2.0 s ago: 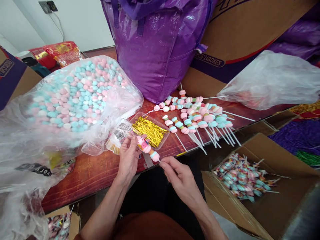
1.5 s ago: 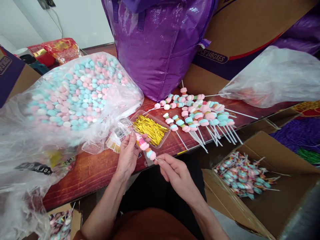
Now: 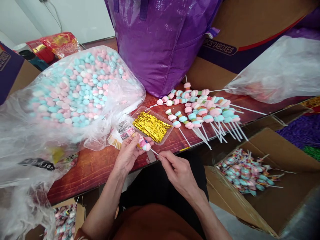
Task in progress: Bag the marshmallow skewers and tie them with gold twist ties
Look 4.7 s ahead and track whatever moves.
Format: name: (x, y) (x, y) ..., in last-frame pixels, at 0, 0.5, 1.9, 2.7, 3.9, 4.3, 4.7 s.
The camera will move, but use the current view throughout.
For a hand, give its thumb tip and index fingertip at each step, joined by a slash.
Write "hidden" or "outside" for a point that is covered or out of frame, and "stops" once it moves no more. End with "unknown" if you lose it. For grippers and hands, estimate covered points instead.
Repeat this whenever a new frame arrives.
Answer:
pastel marshmallow skewer: (144, 144) (142, 141) (139, 139) (138, 142) (135, 130) stops
clear printed candy bag: (137, 137) (136, 134) (134, 131) (133, 134) (136, 126) stops
left hand: (142, 133)/(144, 137) (144, 135)/(148, 140) (138, 138)/(136, 142) (143, 140)/(146, 141) (136, 140)/(134, 143) stops
right hand: (161, 157)/(158, 162) (155, 155)/(151, 159) (150, 156)/(144, 153) (144, 154)/(142, 154) (161, 130)/(159, 130) (160, 130)/(157, 130) (159, 127)/(159, 128)

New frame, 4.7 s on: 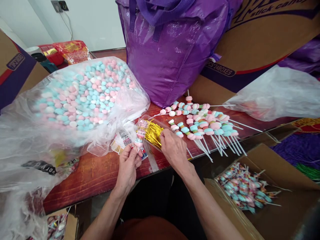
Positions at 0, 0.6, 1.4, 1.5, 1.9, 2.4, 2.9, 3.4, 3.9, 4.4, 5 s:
pastel marshmallow skewer: (140, 137) (138, 135) (139, 135) (139, 135) (139, 134) (149, 134) (150, 134) (161, 140) (159, 139) (154, 135) (141, 169)
clear printed candy bag: (141, 133) (139, 131) (139, 131) (140, 131) (140, 130) (151, 130) (151, 131) (163, 137) (161, 136) (155, 133) (139, 172)
gold twist tie: hidden hidden hidden hidden hidden (144, 147) (143, 145) (151, 157) (153, 154) (154, 154) (151, 157)
left hand: (141, 146)/(138, 150) (137, 145)/(132, 146) (138, 145)/(133, 146) (139, 144)/(133, 146) (139, 144)/(134, 145) (145, 149)/(144, 147) (148, 145)/(146, 147) (153, 153)/(148, 157) (157, 154)/(156, 152) (154, 151)/(149, 150) (139, 146)/(152, 153)
right hand: (163, 136)/(162, 137) (162, 136)/(158, 134) (163, 134)/(160, 135) (163, 133)/(160, 135) (163, 134)/(158, 133) (149, 147)/(144, 147) (152, 150)/(150, 154) (152, 156)/(155, 160) (157, 154)/(159, 161) (160, 157)/(152, 152) (159, 153)/(157, 159)

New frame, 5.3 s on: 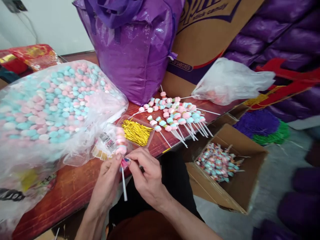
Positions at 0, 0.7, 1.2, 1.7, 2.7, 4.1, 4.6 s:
clear printed candy bag: hidden (113, 145) (127, 148) (139, 151) (133, 137) (129, 138) (133, 143)
pastel marshmallow skewer: hidden hidden hidden hidden hidden (150, 142) (142, 147)
right hand: (129, 157)/(123, 163) (203, 156)/(201, 156) (135, 150)/(137, 154) (149, 148)/(151, 159) (169, 109)/(166, 109) (175, 154)/(171, 154) (163, 156)/(161, 158)

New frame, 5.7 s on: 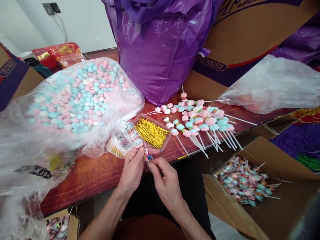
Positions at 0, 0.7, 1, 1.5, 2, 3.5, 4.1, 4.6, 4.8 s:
clear printed candy bag: (134, 137) (124, 134) (124, 132) (141, 131) (149, 132) (147, 134) (151, 134) (143, 149) (130, 145)
pastel marshmallow skewer: (138, 141) (125, 138) (125, 136) (140, 134) (147, 135) (147, 137) (151, 137) (142, 152) (134, 148)
gold twist tie: hidden hidden hidden (137, 145) (137, 145) (143, 148) (148, 150) (138, 161) (143, 158)
left hand: (148, 147)/(151, 147) (131, 145)/(131, 146) (130, 143)/(128, 146) (139, 143)/(136, 145) (143, 145)/(141, 151) (147, 149)/(143, 156) (150, 150)/(153, 150) (136, 160)/(141, 168) (145, 158)/(147, 159)
right hand: (151, 163)/(148, 166) (155, 136)/(153, 140) (157, 136)/(154, 137) (147, 149)/(144, 150) (148, 150)/(146, 154) (150, 157)/(140, 150) (153, 153)/(149, 157) (148, 163)/(141, 167) (153, 165)/(144, 164)

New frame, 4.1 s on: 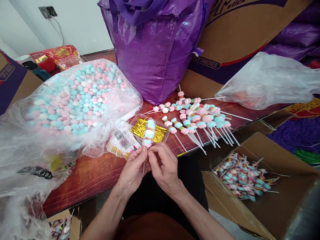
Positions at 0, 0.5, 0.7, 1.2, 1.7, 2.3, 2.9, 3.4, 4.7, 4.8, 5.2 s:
clear printed candy bag: (150, 133) (142, 147) (129, 143) (239, 145) hidden hidden hidden hidden hidden hidden hidden
pastel marshmallow skewer: (149, 135) (141, 149) (133, 146) (238, 148) hidden hidden hidden hidden hidden hidden hidden
gold twist tie: (147, 148) (137, 158) (142, 155) hidden hidden hidden hidden hidden hidden hidden hidden
clear printed candy bag: hidden hidden hidden (131, 144) (133, 150) (145, 149) (152, 150) (145, 142) (143, 141) (139, 140) (148, 106)
pastel marshmallow skewer: hidden hidden hidden hidden hidden hidden hidden hidden (177, 139) (180, 134) (186, 139)
left hand: (149, 148)/(152, 148) (135, 158)/(140, 165) (144, 156)/(146, 157) (135, 147)/(131, 143) (135, 145)/(131, 147) (145, 149)/(145, 150) (147, 144)/(141, 146) (136, 136)/(133, 140) (132, 136)/(131, 140) (131, 135)/(129, 139) (153, 112)/(153, 107)
right hand: (152, 151)/(148, 155) (147, 159)/(140, 164) (152, 162)/(144, 162) (230, 172)/(222, 177) (169, 160)/(165, 157) (155, 152)/(155, 159) (165, 148)/(169, 162) (158, 111)/(155, 112) (212, 139)/(213, 139) (215, 136)/(216, 137) (212, 146)/(211, 145)

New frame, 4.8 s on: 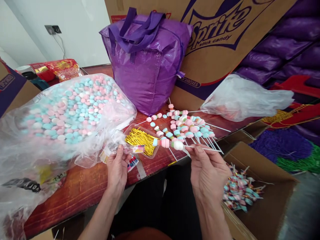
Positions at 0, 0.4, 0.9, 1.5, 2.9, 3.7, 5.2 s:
clear printed candy bag: (132, 149) (141, 117) (141, 123) (140, 132) (137, 147) (137, 156) (136, 148)
pastel marshmallow skewer: (169, 143) (175, 148) (170, 150) (174, 154) (161, 145) (153, 142) (158, 159)
blue marshmallow: (153, 124) (153, 124) (157, 116) (153, 137) (155, 135) (149, 131) (151, 150)
left hand: (124, 144)/(122, 148) (146, 123)/(146, 118) (155, 124)/(158, 124) (155, 136)/(151, 135) (140, 135)/(142, 132) (128, 145)/(128, 146) (124, 142)/(125, 146)
right hand: (197, 146)/(199, 147) (196, 154)/(196, 154) (185, 166)/(183, 161) (183, 167)/(178, 168) (167, 161)/(162, 167) (147, 158)/(148, 167) (169, 176)/(164, 181)

